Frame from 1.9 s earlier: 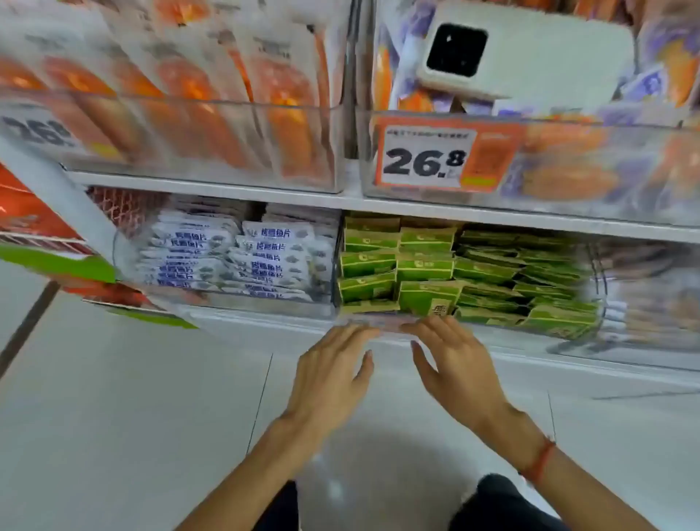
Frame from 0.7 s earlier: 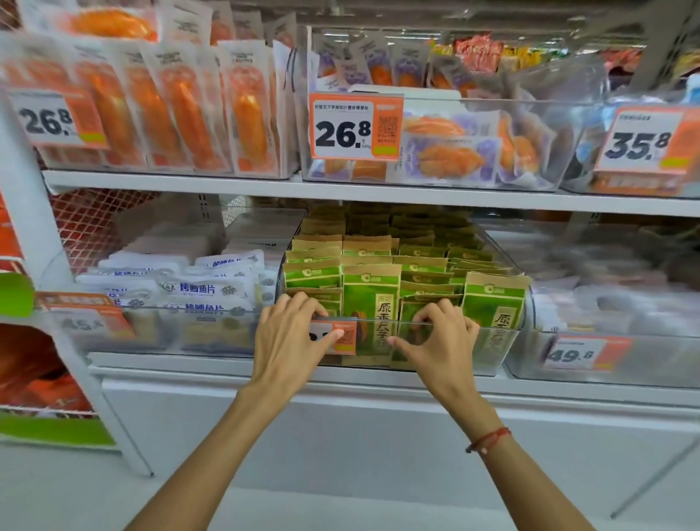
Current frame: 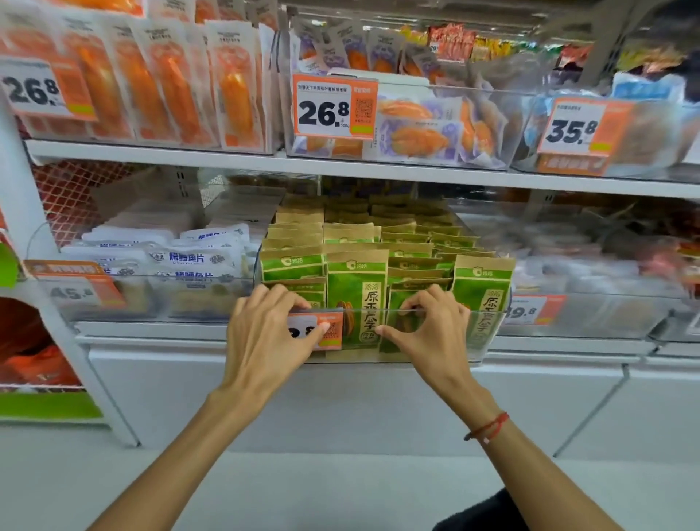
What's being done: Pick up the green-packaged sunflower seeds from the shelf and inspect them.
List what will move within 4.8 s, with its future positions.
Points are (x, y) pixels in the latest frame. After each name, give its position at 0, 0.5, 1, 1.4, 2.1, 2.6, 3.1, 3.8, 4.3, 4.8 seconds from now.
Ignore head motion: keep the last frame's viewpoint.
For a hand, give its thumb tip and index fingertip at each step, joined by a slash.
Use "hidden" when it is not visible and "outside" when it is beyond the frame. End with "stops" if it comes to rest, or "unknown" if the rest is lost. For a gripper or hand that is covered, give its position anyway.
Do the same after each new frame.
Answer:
clear plastic bin of green seed packets: (377, 301) (382, 305) (398, 304) stops
green sunflower seed packet: (297, 311) (297, 311) (297, 311) (304, 314) (291, 255) (274, 240) (261, 233) (279, 256) (252, 336) (279, 347)
left hand: (324, 328)/(302, 312) (317, 344)/(302, 318) (278, 310)/(258, 271) (270, 301)/(264, 282) (268, 272)/(265, 254) (249, 243)/(254, 235) (229, 221)/(241, 220) (248, 260)/(247, 241) (215, 357)/(217, 344) (240, 367)/(255, 363)
right hand: (372, 328)/(400, 311) (380, 341)/(406, 303) (310, 301)/(318, 282) (313, 281)/(316, 277) (292, 251)/(302, 226) (268, 222)/(278, 190) (274, 199)/(270, 189) (294, 194)/(282, 200) (264, 321)/(260, 298) (283, 375)/(290, 314)

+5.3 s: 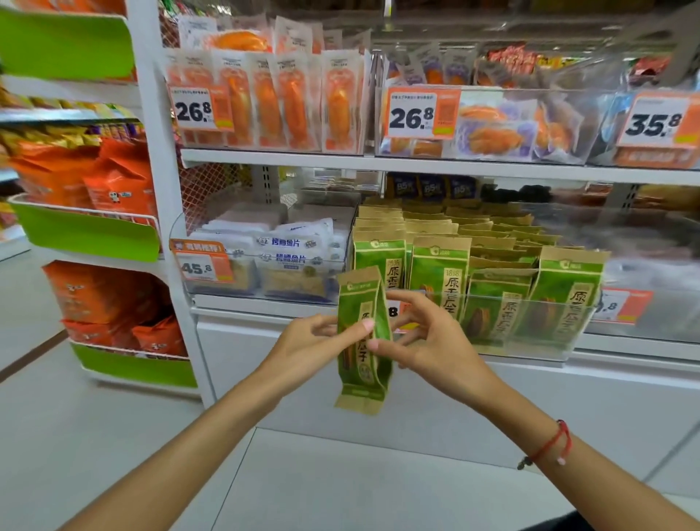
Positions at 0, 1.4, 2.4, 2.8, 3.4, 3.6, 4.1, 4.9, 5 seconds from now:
green sunflower seed packet: (363, 339) (362, 313) (374, 344) (371, 344) (357, 303) (365, 312) (364, 315) (360, 326) (358, 327)
left hand: (372, 319)/(366, 321) (347, 316)/(349, 305) (397, 338)/(385, 319) (373, 331)/(373, 320) (333, 307)/(340, 286) (341, 315)/(349, 294) (365, 337)/(348, 297) (375, 342)/(351, 306) (379, 341)/(347, 306)
right hand: (367, 341)/(377, 289) (357, 341)/(382, 304) (384, 309)/(380, 295) (383, 316)/(382, 299) (382, 311)/(384, 288) (377, 318)/(370, 298) (368, 313)/(365, 289) (374, 313)/(356, 303) (370, 319)/(352, 306)

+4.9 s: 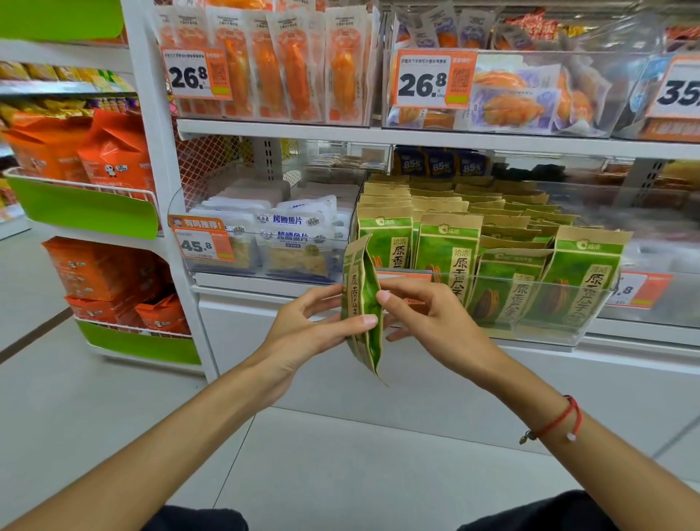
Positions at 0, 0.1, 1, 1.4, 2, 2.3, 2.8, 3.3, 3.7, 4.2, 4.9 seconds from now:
green sunflower seed packet: (363, 307) (361, 308) (364, 247) (372, 160) (383, 231) (387, 238) (382, 259) (385, 251) stops
green sunflower seed packet: (386, 243) (386, 243) (386, 243) (386, 243) (386, 243) (386, 243) (386, 243) (366, 201) (341, 141) (376, 71) (397, 299)
left hand: (379, 324)/(354, 286) (383, 322)/(350, 286) (359, 265)/(359, 255) (368, 187)/(372, 169) (359, 212)/(361, 201) (368, 211)/(368, 204) (371, 232)/(363, 225) (372, 238)/(360, 209) (372, 196)/(357, 177) (370, 190)/(366, 165) (389, 297)/(364, 296)
right hand: (378, 293)/(359, 282) (374, 300)/(355, 285) (379, 285)/(399, 231) (398, 175)/(403, 144) (400, 200)/(401, 188) (400, 202)/(404, 189) (386, 233)/(394, 226) (387, 223)/(396, 222) (403, 144)/(406, 149) (417, 173)/(419, 148) (397, 268)/(419, 249)

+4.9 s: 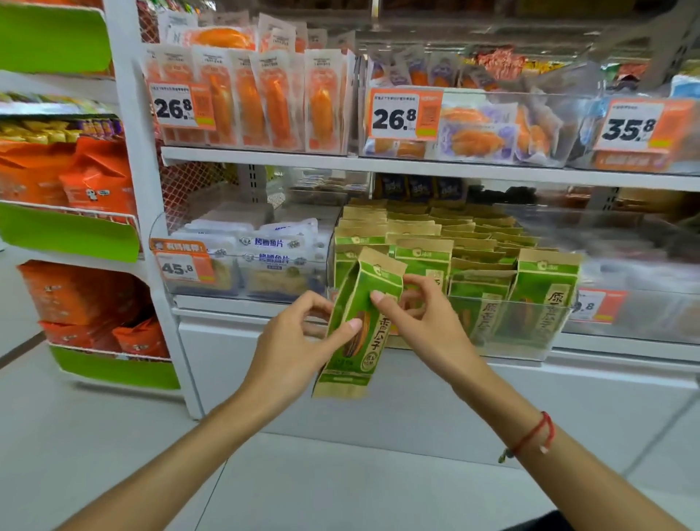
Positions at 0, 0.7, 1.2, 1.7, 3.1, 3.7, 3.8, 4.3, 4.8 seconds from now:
green sunflower seed packet: (359, 324) (362, 357) (361, 372) (351, 366) (355, 333) (352, 335) (358, 337) (346, 351) (346, 362)
left hand: (363, 319)/(341, 318) (364, 346)/(359, 339) (361, 317)/(355, 330) (342, 315)/(347, 332) (328, 307)/(330, 297) (326, 310)/(334, 298) (333, 314)/(321, 302) (347, 328)/(327, 309) (357, 336)/(334, 305)
right hand: (371, 291)/(393, 272) (374, 299)/(373, 299) (363, 302)/(359, 312) (356, 322)/(350, 314) (375, 315)/(375, 298) (362, 330)/(361, 301) (360, 333)/(363, 301) (346, 354)/(347, 323) (355, 327)/(347, 325)

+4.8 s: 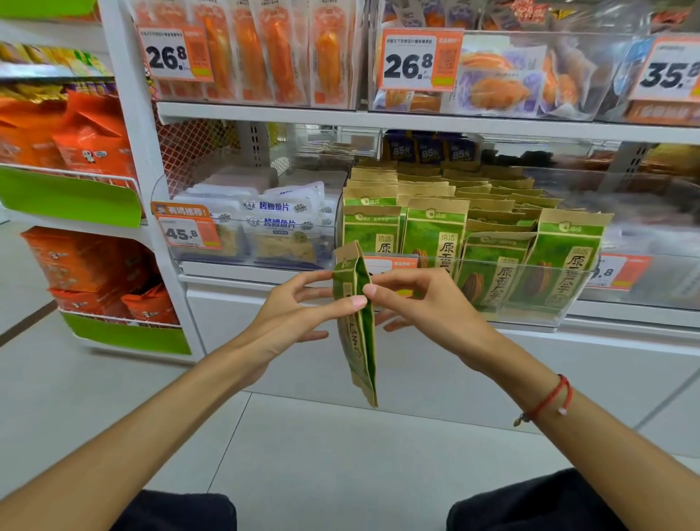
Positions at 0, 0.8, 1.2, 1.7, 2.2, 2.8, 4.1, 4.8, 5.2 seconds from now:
green sunflower seed packet: (357, 323) (338, 289) (342, 291) (347, 290) (347, 282) (356, 286) (349, 275) (449, 196) (456, 114)
left hand: (368, 297)/(343, 268) (330, 265)/(321, 254) (332, 269)/(323, 253) (349, 274)/(348, 249) (333, 276)/(333, 260) (330, 277)/(338, 256) (322, 253)/(320, 237) (348, 208)/(354, 196) (357, 216)/(360, 214)
right hand: (366, 288)/(357, 287) (353, 318)/(344, 292) (360, 318)/(345, 295) (344, 324)/(352, 261) (358, 291)/(376, 245) (366, 276)/(364, 248) (377, 277)/(352, 276) (475, 189)/(474, 180) (481, 111)/(479, 110)

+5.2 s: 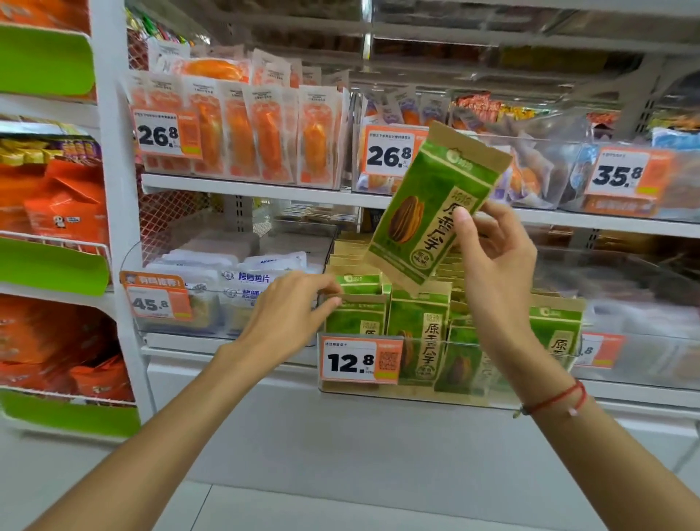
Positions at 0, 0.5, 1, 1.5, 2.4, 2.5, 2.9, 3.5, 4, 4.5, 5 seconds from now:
green sunflower seed packet: (437, 208) (349, 284) (357, 288) (355, 297) (355, 301) (356, 300) (355, 298) (356, 296) (350, 293) stops
green sunflower seed packet: hidden hidden hidden hidden (348, 280) (346, 278) (352, 278) (367, 239) (416, 251) (373, 381) (352, 426)
left hand: (341, 295)/(343, 292) (327, 299)/(335, 298) (336, 299)/(340, 297) (336, 287)/(329, 285) (335, 290)/(336, 282) (336, 292)/(337, 287) (334, 290)/(336, 285) (332, 284)/(335, 281) (333, 276)/(335, 274) (316, 278)/(322, 266) (330, 386)/(339, 390)
right hand: (461, 208)/(459, 206) (363, 287)/(356, 275) (360, 267)/(356, 261) (355, 281)/(354, 277) (361, 294)/(355, 290) (348, 270)/(358, 284) (356, 280)/(382, 280) (382, 206)/(384, 203) (440, 178)/(435, 185) (394, 311)/(387, 316) (369, 355)/(360, 351)

